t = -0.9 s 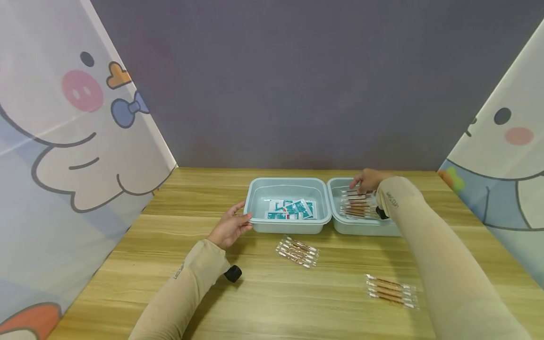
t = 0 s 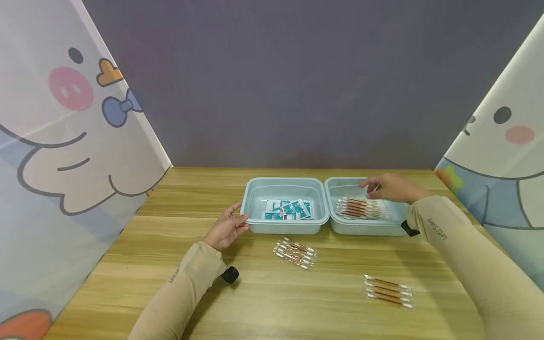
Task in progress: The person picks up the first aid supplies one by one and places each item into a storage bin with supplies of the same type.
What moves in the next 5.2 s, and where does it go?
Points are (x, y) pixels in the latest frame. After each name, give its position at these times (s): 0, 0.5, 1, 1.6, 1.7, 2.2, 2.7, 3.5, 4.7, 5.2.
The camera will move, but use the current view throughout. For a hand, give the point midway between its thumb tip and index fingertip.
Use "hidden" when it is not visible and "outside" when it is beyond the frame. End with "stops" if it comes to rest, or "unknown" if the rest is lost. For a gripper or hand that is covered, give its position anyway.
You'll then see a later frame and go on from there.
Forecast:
clear pack of iodine swabs: (388, 291) (388, 291) (388, 291) (388, 291) (388, 291) (387, 290) (392, 300) (387, 256) (387, 197) (386, 190)
right hand: (366, 195) (381, 221) (396, 257) (388, 288) (387, 291) (388, 293) (396, 307) (389, 258) (388, 194) (387, 185)

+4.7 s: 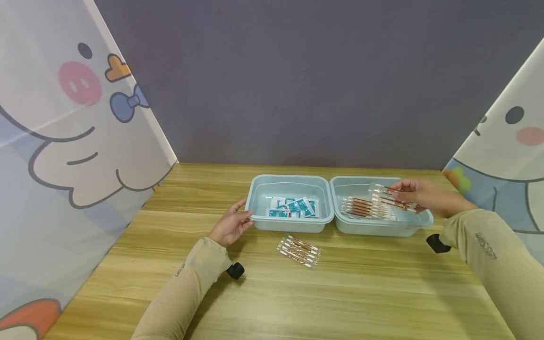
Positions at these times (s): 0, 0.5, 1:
clear pack of iodine swabs: (394, 198) (392, 190) (374, 186)
right hand: (395, 195) (394, 186) (374, 184)

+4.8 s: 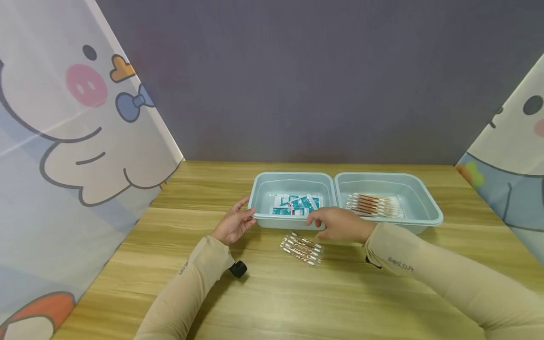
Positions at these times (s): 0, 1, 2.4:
clear pack of iodine swabs: (303, 248) (302, 251) (313, 257)
right hand: (313, 238) (310, 264) (323, 252)

